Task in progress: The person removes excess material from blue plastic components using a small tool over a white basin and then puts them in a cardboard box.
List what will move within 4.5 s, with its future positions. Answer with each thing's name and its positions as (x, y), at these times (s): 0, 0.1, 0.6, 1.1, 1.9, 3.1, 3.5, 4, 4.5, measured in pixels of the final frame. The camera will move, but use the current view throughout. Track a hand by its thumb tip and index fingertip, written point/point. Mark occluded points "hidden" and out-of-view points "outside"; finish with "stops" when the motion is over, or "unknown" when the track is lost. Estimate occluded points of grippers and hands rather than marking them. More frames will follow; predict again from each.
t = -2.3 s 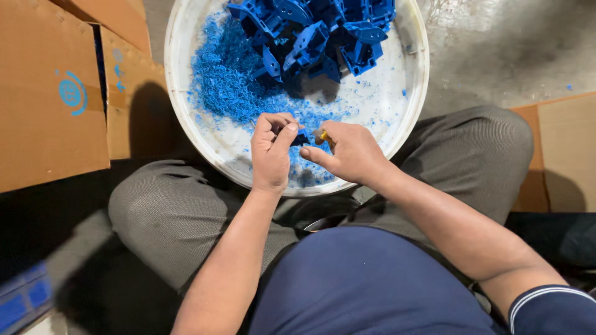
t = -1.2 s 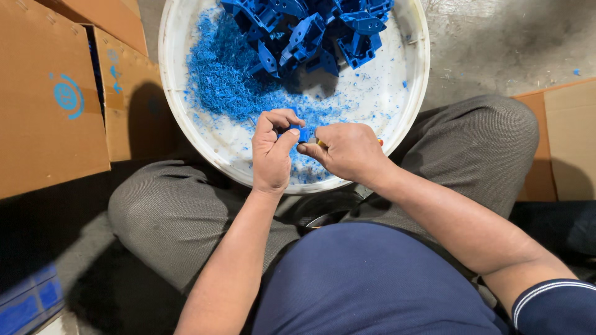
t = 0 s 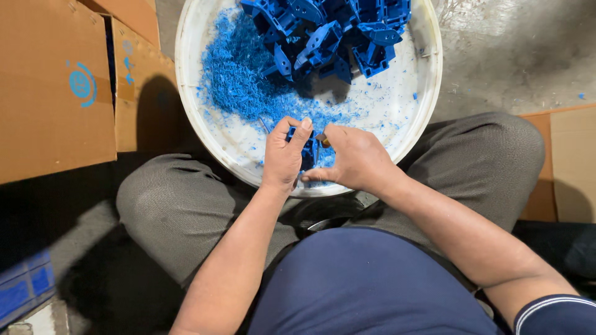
blue plastic component: (306, 148) (306, 148) (305, 147) (306, 146) (304, 145) (304, 144) (298, 132) (311, 151) (312, 143)
small yellow-handled trimming tool: (324, 140) (325, 141) (325, 145) (325, 146) (322, 148) (323, 154) (330, 155) (333, 133) (360, 152)
left hand: (308, 123)/(308, 134) (308, 123)/(307, 135) (307, 122)/(305, 136) (306, 120)/(304, 134) (304, 117)/(304, 131) (302, 116)/(303, 130) (290, 103)/(295, 115) (299, 118)/(315, 133) (328, 138)/(315, 127)
right hand: (306, 180)/(330, 146) (304, 178)/(329, 145) (305, 175)/(331, 150) (305, 173)/(331, 151) (302, 172)/(323, 151) (304, 174)/(330, 158) (308, 162)/(335, 161) (313, 153)/(325, 132) (338, 113)/(333, 125)

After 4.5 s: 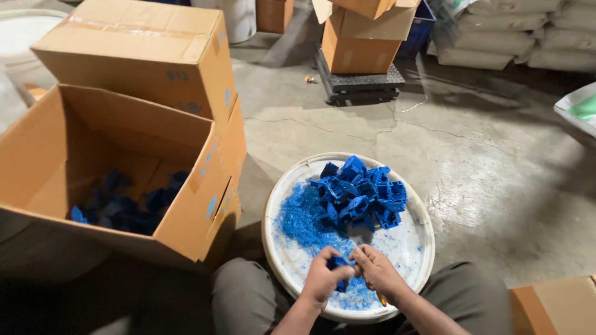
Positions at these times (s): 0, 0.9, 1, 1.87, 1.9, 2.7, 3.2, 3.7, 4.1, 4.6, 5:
blue plastic component: (339, 270) (331, 257) (329, 257) (325, 262) (324, 263) (323, 262) (325, 260) (325, 264) (328, 268) (329, 271) (331, 266)
small yellow-handled trimming tool: (372, 284) (348, 267) (347, 269) (346, 266) (346, 267) (343, 269) (344, 271) (345, 270) (342, 279) (345, 279) (353, 275)
left hand: (351, 268)/(342, 259) (330, 257)/(321, 251) (330, 256)/(321, 251) (324, 243)/(319, 254) (324, 243)/(319, 255) (326, 244)/(318, 256) (331, 244)/(321, 258) (332, 246)/(322, 259) (338, 252)/(323, 263) (333, 255)/(328, 262) (337, 250)/(329, 254)
right hand: (357, 253)/(353, 262) (333, 275)/(348, 273) (333, 275)/(349, 276) (329, 285)/(341, 267) (329, 285)/(342, 268) (329, 284)/(343, 270) (331, 285)/(342, 271) (329, 288)/(344, 272) (330, 293)/(348, 282) (327, 296)/(345, 282) (343, 280)/(344, 281)

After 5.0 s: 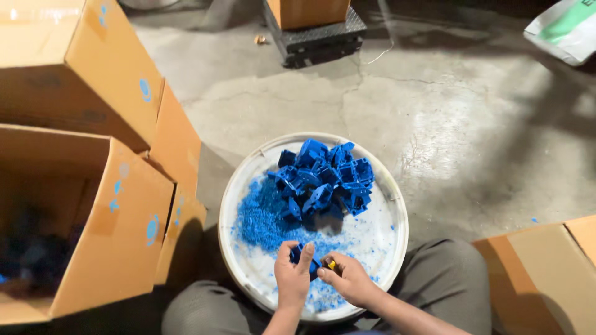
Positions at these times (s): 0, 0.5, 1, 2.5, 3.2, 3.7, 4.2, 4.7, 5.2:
blue plastic component: (305, 262) (310, 260) (313, 267) (308, 276) (307, 276) (308, 275) (309, 273) (308, 273) (312, 264)
small yellow-handled trimming tool: (331, 265) (335, 260) (328, 257) (319, 273) (318, 272) (318, 272) (321, 277) (322, 283) (333, 257)
right hand: (320, 274)/(322, 273) (321, 270)/(322, 265) (317, 264)/(327, 262) (303, 297)/(320, 276) (301, 297)/(321, 275) (300, 295)/(321, 276) (301, 293)/(323, 280) (302, 292)/(325, 286) (319, 262)/(327, 262)

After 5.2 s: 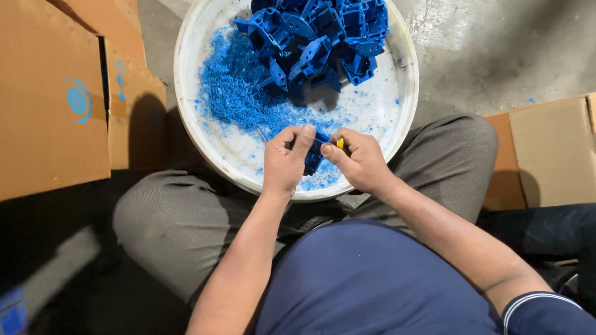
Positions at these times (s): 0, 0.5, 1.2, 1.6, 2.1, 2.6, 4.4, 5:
blue plastic component: (314, 152) (312, 151) (313, 152) (313, 147) (315, 154) (304, 137) hidden hidden
small yellow-handled trimming tool: (341, 143) (336, 142) (334, 143) (327, 151) (329, 153) hidden hidden hidden
right hand: (323, 149)/(332, 150) (310, 174)/(333, 142) stops

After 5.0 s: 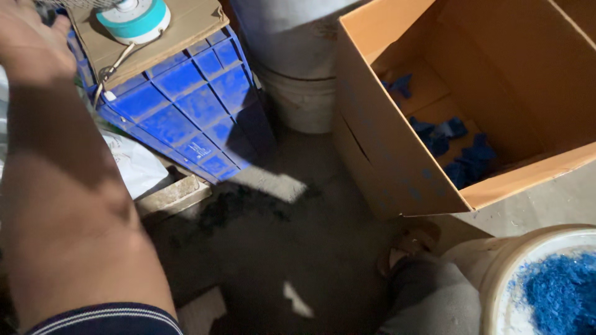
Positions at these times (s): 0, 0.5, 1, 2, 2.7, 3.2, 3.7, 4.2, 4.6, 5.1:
left hand: (59, 15)/outside (288, 149)/(271, 131) outside outside outside outside outside outside outside outside

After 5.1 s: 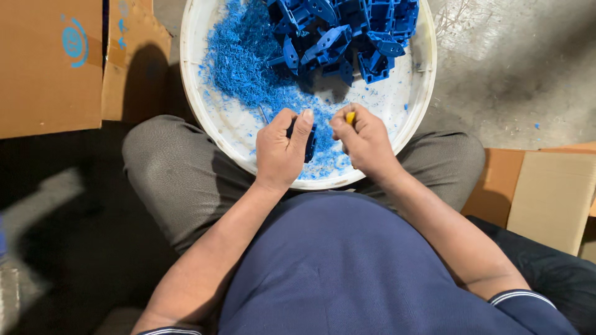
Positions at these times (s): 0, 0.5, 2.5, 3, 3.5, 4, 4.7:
blue plastic component: (306, 140) (300, 147) (321, 152) (315, 143) (307, 131) (313, 143) (322, 146)
small yellow-handled trimming tool: (350, 118) (325, 142) (337, 151) (342, 139) (348, 128) (350, 143) (342, 141)
left hand: (310, 114)/(302, 133) (297, 109)/(294, 133) (315, 118)/(308, 131) (318, 115)/(309, 125) (330, 133)/(314, 123) (321, 112)/(315, 128) (328, 114)/(322, 131)
right hand: (335, 123)/(334, 128) (329, 141)/(320, 141) (323, 150)/(326, 138) (348, 113)/(345, 105) (345, 122)/(341, 106) (341, 149)/(337, 136) (318, 182)/(340, 143)

